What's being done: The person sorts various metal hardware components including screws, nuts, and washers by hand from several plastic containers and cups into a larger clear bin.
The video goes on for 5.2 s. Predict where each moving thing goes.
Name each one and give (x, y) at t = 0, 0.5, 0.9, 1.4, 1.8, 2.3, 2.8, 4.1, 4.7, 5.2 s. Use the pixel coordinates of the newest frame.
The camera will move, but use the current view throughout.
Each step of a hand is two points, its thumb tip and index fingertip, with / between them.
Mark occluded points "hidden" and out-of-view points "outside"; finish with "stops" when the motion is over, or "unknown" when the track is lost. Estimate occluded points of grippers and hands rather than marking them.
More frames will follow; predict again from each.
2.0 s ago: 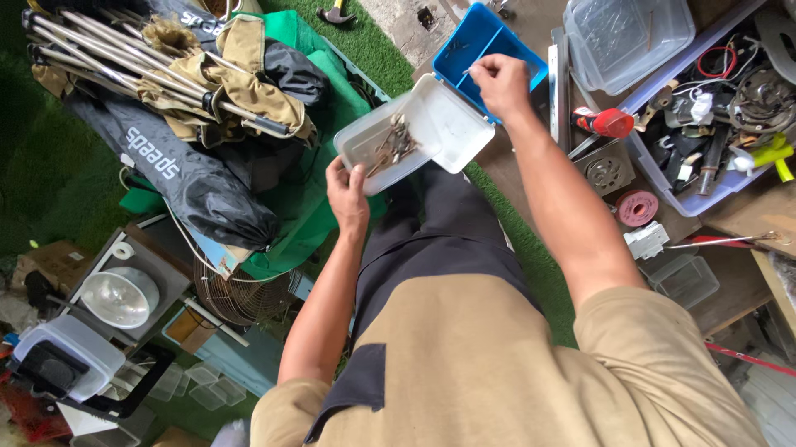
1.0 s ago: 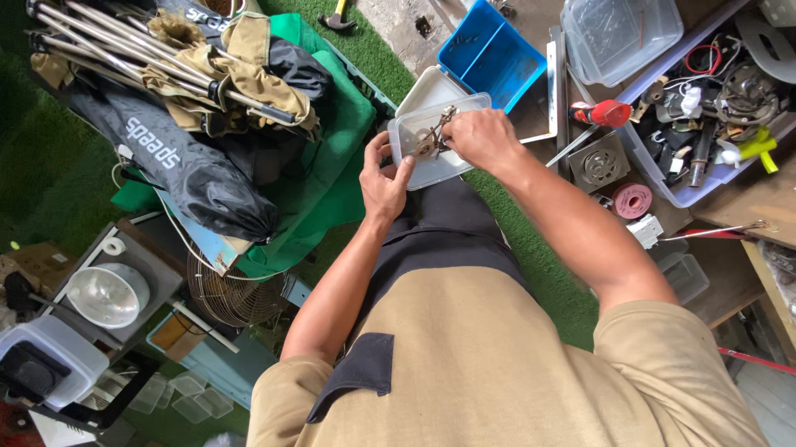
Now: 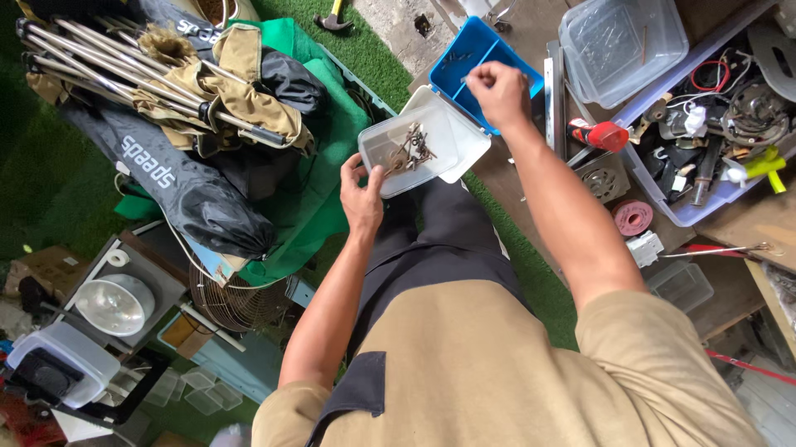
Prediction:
clear rectangular plastic container of mixed hardware: (409, 150) (419, 154) (435, 165) (429, 163) (437, 170) (439, 164) (436, 162) (434, 151) (416, 132) (406, 141)
left hand: (380, 168)/(361, 155) (389, 172)/(370, 157) (406, 186)/(380, 158) (395, 185)/(374, 159) (407, 191)/(380, 162) (414, 189)/(385, 159) (409, 186)/(383, 158) (408, 170)/(386, 153) (393, 155)/(375, 146) (384, 166)/(367, 157)
right hand: (469, 79)/(473, 77) (487, 114)/(487, 109) (450, 159)/(456, 128) (453, 156)/(453, 141) (449, 151)/(459, 152) (449, 148)/(452, 136) (450, 149)/(455, 144) (436, 138)/(438, 134) (442, 124)/(445, 121) (477, 61)/(478, 66)

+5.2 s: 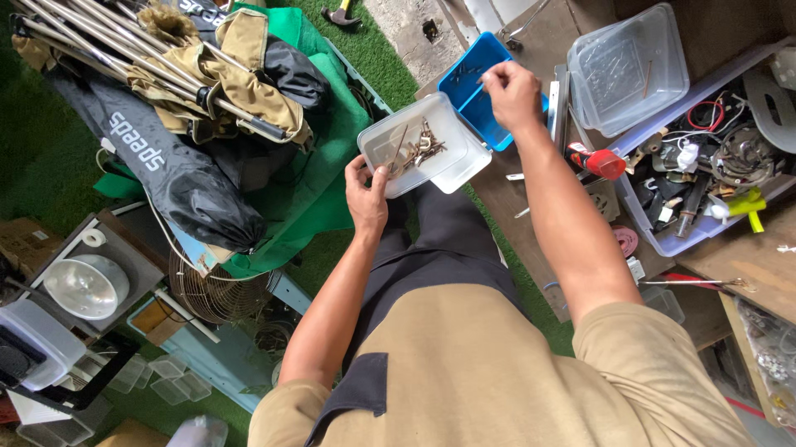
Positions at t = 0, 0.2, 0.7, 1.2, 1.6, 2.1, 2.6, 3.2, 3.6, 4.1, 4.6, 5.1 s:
clear rectangular plastic container of mixed hardware: (408, 145) (405, 149) (434, 162) (437, 170) (433, 174) (401, 156) (427, 162) (443, 183) (452, 192) (446, 187) (452, 196) (452, 191)
left hand: (384, 169)/(367, 157) (381, 172)/(363, 160) (397, 180)/(377, 153) (401, 186)/(385, 160) (397, 185)/(383, 166) (371, 174)/(355, 159) (391, 179)/(376, 156) (404, 200)/(391, 176) (409, 203)/(398, 172) (403, 195)/(398, 170) (411, 199)/(399, 172) (411, 196)/(400, 173)
right hand: (486, 75)/(486, 79) (490, 76)/(489, 78) (446, 176)/(438, 169) (428, 183)/(426, 179) (420, 184)/(426, 179) (480, 81)/(480, 80) (469, 166)/(468, 162) (430, 182)/(436, 177) (476, 195)/(481, 197) (465, 189)/(463, 176) (485, 191)/(487, 192) (478, 184)/(477, 175)

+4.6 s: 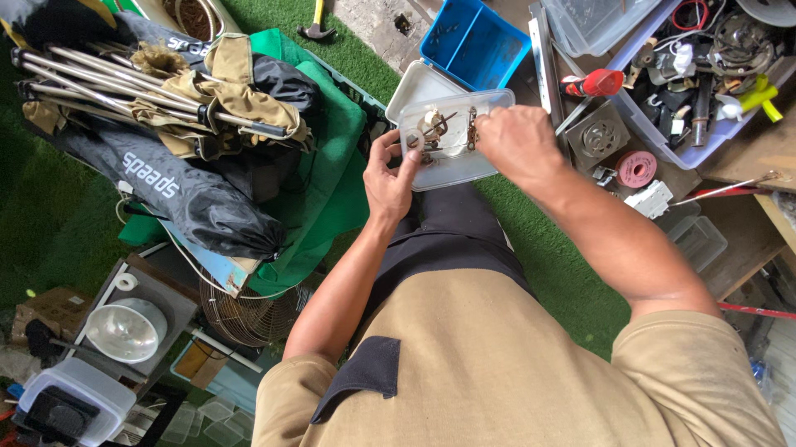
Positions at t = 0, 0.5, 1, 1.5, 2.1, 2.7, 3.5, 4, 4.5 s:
clear rectangular plastic container of mixed hardware: (456, 139) (456, 135) (477, 134) (571, 176) (715, 285) (750, 260) outside outside (776, 275)
left hand: (416, 151)/(400, 130) (416, 148)/(401, 132) (435, 146)/(418, 125) (541, 164)/(535, 150) (699, 268)/(676, 260) (730, 250)/(706, 238) (778, 297)/(745, 278) (776, 302)/(743, 283) (757, 299)/(724, 282)
right hand: (487, 130)/(490, 131) (479, 125)/(476, 117) (493, 126)/(497, 129) (589, 188)/(596, 186) (790, 313)/(778, 306) outside outside outside outside

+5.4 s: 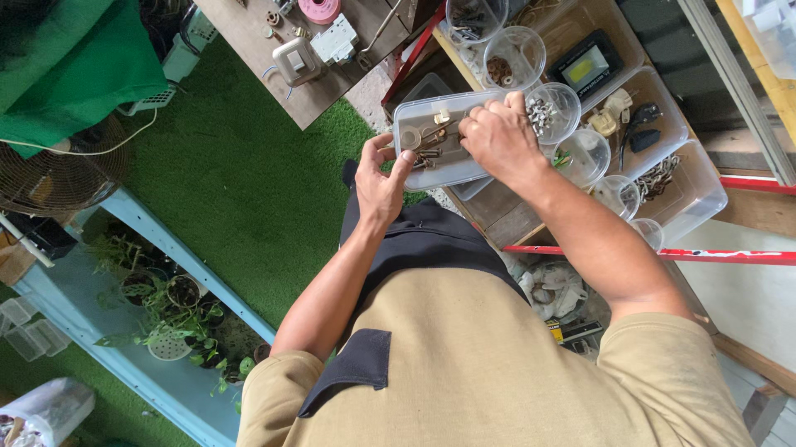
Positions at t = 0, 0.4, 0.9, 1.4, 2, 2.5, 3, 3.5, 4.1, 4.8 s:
clear rectangular plastic container of mixed hardware: (451, 139) (439, 132) (430, 131) (454, 131) (457, 134) (452, 132) (456, 131) (459, 135) (423, 126) (433, 127)
left hand: (409, 152)/(391, 134) (395, 145)/(386, 135) (387, 145)/(380, 138) (411, 145)/(393, 127) (414, 149)/(395, 129) (408, 143)/(395, 125) (414, 143)/(400, 126) (415, 146)/(399, 129) (380, 143)/(377, 135) (389, 141)/(383, 131)
right hand: (463, 141)/(468, 135) (492, 106)/(501, 106) (522, 77)/(518, 69) (466, 128)/(469, 130) (467, 140)/(470, 133) (473, 125)/(479, 131) (468, 132)/(471, 129) (468, 135)/(472, 131) (521, 67)/(527, 60) (520, 66)/(529, 62)

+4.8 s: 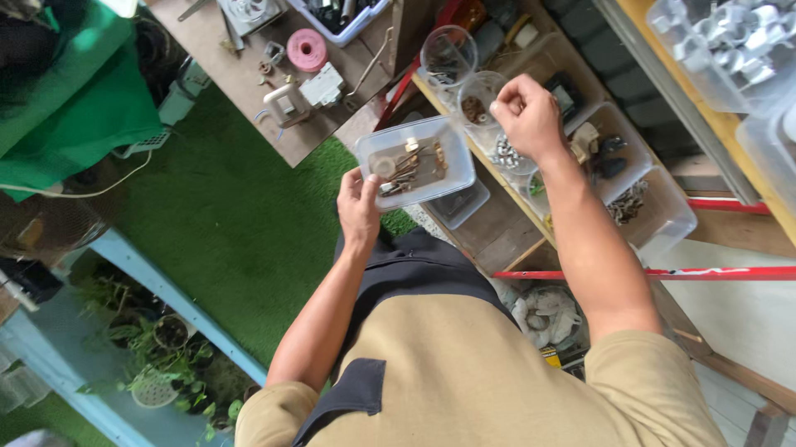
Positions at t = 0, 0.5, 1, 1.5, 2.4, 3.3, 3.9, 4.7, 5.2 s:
clear rectangular plastic container of mixed hardware: (415, 163) (436, 168) (424, 165) (427, 166) (431, 162) (440, 164) (443, 164) (416, 159) (407, 153)
left hand: (374, 176)/(368, 167) (400, 184)/(380, 166) (387, 181)/(373, 170) (391, 182)/(378, 169) (397, 184)/(379, 169) (404, 182)/(392, 168) (406, 182)/(394, 168) (379, 176)/(370, 169) (368, 173)/(361, 167)
right hand: (491, 106)/(499, 102) (447, 148)/(453, 155) (440, 147)/(437, 148) (446, 154)/(442, 154) (435, 150)/(442, 151) (439, 152)/(442, 146) (449, 153)/(447, 150) (483, 110)/(485, 109) (496, 103)/(498, 100)

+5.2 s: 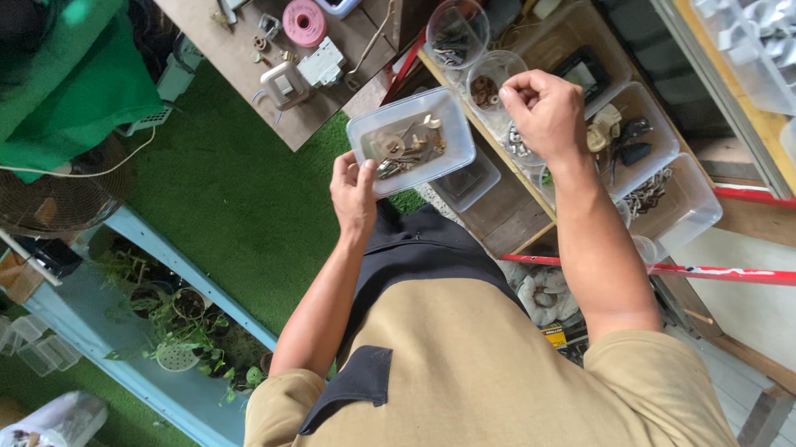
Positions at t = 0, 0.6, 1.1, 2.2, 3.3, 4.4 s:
clear rectangular plastic container of mixed hardware: (410, 142) (423, 149) (431, 149) (417, 150) (435, 152) (423, 151)
left hand: (369, 164)/(362, 156) (388, 168)/(372, 152) (397, 168)/(376, 149) (372, 164)/(370, 157) (398, 168)/(377, 147) (382, 165)/(370, 152)
right hand: (506, 89)/(509, 85) (451, 142)/(456, 146) (449, 155)/(454, 149) (508, 125)/(503, 122) (450, 146)/(459, 153) (512, 100)/(511, 96)

